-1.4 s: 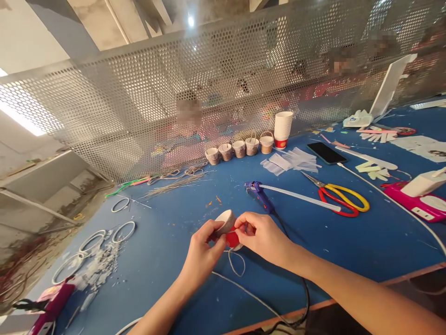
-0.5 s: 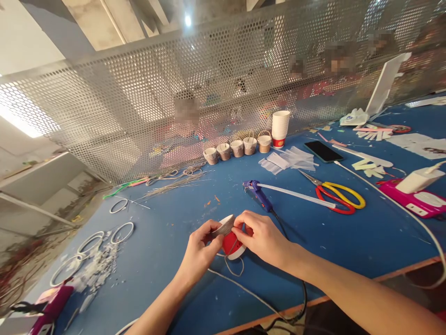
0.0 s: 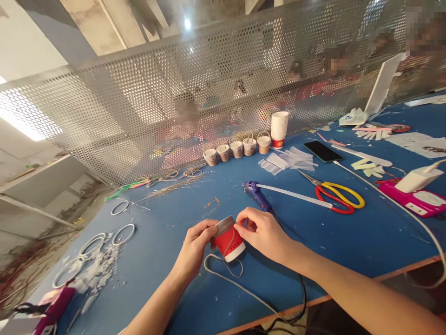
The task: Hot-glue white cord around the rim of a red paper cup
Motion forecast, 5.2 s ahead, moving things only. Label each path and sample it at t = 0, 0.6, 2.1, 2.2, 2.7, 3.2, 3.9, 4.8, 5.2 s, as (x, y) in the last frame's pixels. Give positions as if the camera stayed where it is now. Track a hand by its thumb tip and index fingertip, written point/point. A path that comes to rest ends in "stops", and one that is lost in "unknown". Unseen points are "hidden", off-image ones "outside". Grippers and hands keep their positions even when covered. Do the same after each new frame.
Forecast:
red paper cup: (229, 239) (228, 226) (228, 233) (228, 232) (225, 226) (226, 222) (219, 217) (219, 218) (220, 221)
blue hot glue gun: (256, 193) (256, 193) (256, 193) (256, 193) (256, 193) (254, 190) (250, 221) (250, 224) (252, 221)
left hand: (217, 228)/(222, 233) (220, 230)/(224, 236) (221, 238)/(218, 247) (221, 238)/(217, 247) (219, 230)/(218, 237) (221, 227)/(222, 235) (217, 225)/(218, 228) (217, 227)/(219, 229) (217, 228)/(216, 231)
right hand: (238, 223)/(240, 228) (237, 228)/(239, 235) (240, 226)/(241, 232) (241, 222)/(243, 228) (265, 215)/(269, 220) (252, 198)/(251, 196) (245, 230)/(256, 237) stops

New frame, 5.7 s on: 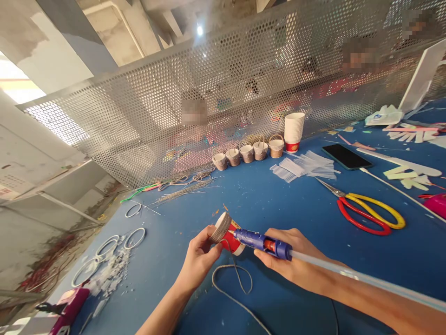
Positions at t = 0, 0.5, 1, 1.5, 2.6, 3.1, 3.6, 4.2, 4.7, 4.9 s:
red paper cup: (228, 234) (229, 232) (228, 237) (227, 234) (225, 234) (229, 243) (233, 250) (236, 254) stops
thin off-white cord: (238, 274) (239, 275) (239, 277) (237, 278) (239, 280) (244, 282) (252, 278) (255, 278) stops
blue hot glue gun: (263, 244) (261, 250) (265, 239) (273, 204) (274, 209) stops
left hand: (226, 241)/(224, 246) (227, 241)/(226, 244) (224, 242)/(222, 246) (221, 239)/(218, 242) (222, 245)/(222, 255) (226, 249)/(228, 254) (227, 251)/(230, 258) (230, 252)/(230, 259) (226, 247)/(224, 260) (225, 247)/(224, 260)
right hand: (257, 249)/(270, 259) (255, 257)/(266, 263) (258, 244)/(273, 256) (265, 208)/(269, 220) (233, 246)/(238, 252) (240, 255)/(243, 252) (241, 248)/(243, 252) (242, 245)/(246, 250) stops

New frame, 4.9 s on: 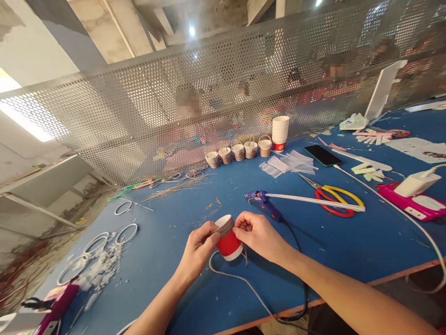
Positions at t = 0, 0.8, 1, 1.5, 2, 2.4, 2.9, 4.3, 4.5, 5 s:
red paper cup: (228, 238) (233, 236) (231, 237) (224, 218) (224, 216) (221, 218) (220, 226) (223, 222) stops
thin off-white cord: (245, 255) (251, 250) (248, 250) (230, 239) (224, 239) (223, 242) (218, 247) (219, 243) (219, 244) (224, 239)
left hand: (219, 232)/(218, 244) (221, 235)/(223, 244) (219, 235)/(220, 244) (213, 223)/(217, 224) (218, 226)/(220, 217) (212, 223)/(220, 219) (215, 220)/(218, 223) (215, 226)/(221, 224) (215, 225)/(222, 223) (215, 222)/(222, 218)
right hand: (235, 232)/(238, 234) (236, 227)/(239, 228) (237, 225)/(238, 227) (231, 224)/(228, 212) (227, 229)/(228, 208) (225, 230)/(226, 211) (223, 234)/(226, 219) (227, 234)/(226, 215) (230, 227)/(230, 208) (237, 218)/(236, 210)

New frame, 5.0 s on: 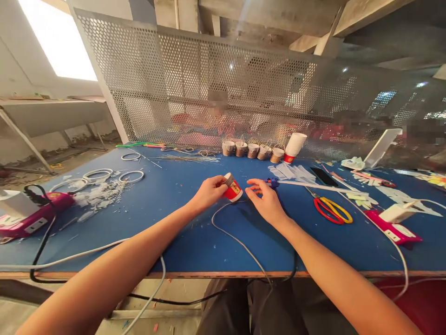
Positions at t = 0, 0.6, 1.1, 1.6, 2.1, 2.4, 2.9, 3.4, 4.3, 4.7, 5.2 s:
red paper cup: (232, 189) (237, 187) (236, 183) (238, 184) (245, 187) (240, 181) (238, 180) (237, 181) (239, 185) stops
thin off-white cord: (227, 204) (234, 201) (242, 199) (244, 196) (242, 200) (246, 200) (245, 199) (243, 201) (244, 205) stops
blue hot glue gun: (272, 184) (272, 184) (272, 184) (272, 184) (272, 184) (272, 184) (268, 183) (271, 187) (263, 196) (262, 199) (262, 199)
left hand: (225, 186)/(231, 187) (234, 192)/(237, 187) (228, 188)/(232, 183) (233, 188)/(234, 185) (243, 190)/(242, 190) (237, 184)/(236, 183) (235, 185)/(234, 183) (234, 185)/(232, 181) (235, 189)/(235, 185) stops
right hand: (247, 188)/(246, 183) (257, 182)/(253, 186) (288, 182)/(279, 177) (271, 197)/(272, 205) (249, 198)/(249, 201) (255, 212)/(256, 216) (261, 191)/(262, 189) (264, 193)/(267, 199) (257, 201)/(260, 205) (259, 205)/(262, 208) (259, 206)/(261, 208)

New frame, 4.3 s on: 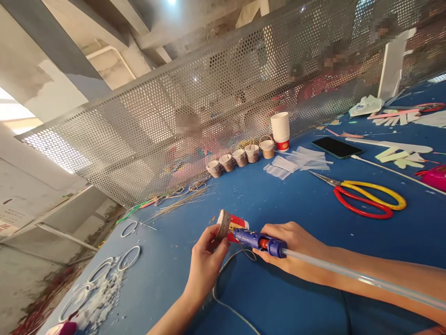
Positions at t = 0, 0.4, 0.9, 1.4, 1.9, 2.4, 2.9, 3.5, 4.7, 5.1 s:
red paper cup: (232, 227) (233, 228) (233, 228) (234, 230) (234, 233) (235, 236) (236, 234) (235, 238) stops
thin off-white cord: (247, 254) (247, 255) (248, 256) (247, 257) (247, 260) (247, 262) (248, 262) (247, 264) (243, 272) (241, 271)
blue hot glue gun: (260, 242) (261, 247) (262, 245) (261, 247) (266, 237) (267, 235) (263, 251) (267, 231) (265, 225) (267, 216)
left hand: (228, 239)/(229, 230) (229, 238)/(229, 230) (228, 238)/(230, 231) (229, 237)/(231, 231) (228, 239)/(232, 233) (229, 241)/(232, 238) (233, 243)/(237, 233) (230, 243)/(233, 237) (226, 247)/(227, 241) (224, 245)/(224, 239)
right hand: (258, 248)/(265, 250) (263, 250)/(268, 254) (264, 250)/(269, 252) (262, 252)/(269, 252) (260, 243)/(274, 249) (264, 239)/(279, 250) (262, 254)/(277, 259) (266, 235)/(278, 245) (265, 231)/(275, 245) (265, 221)/(281, 233)

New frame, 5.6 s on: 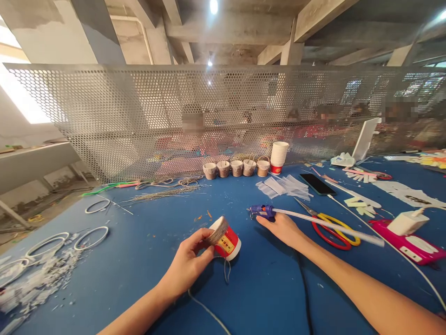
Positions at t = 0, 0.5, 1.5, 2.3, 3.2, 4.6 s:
red paper cup: (224, 239) (219, 232) (224, 251) (228, 263) (228, 261) (228, 259)
thin off-white cord: (226, 271) (225, 262) (219, 278) (217, 290) (218, 283) (216, 282)
left hand: (216, 248)/(220, 241) (216, 242)/(219, 231) (217, 254)/(226, 239) (221, 258)/(227, 252) (220, 260)/(227, 255) (221, 255)/(220, 257)
right hand: (257, 215)/(258, 217) (263, 254)/(266, 258) (232, 247)/(229, 250) (235, 247)/(232, 255) (235, 249)/(236, 257) (236, 244)/(236, 252)

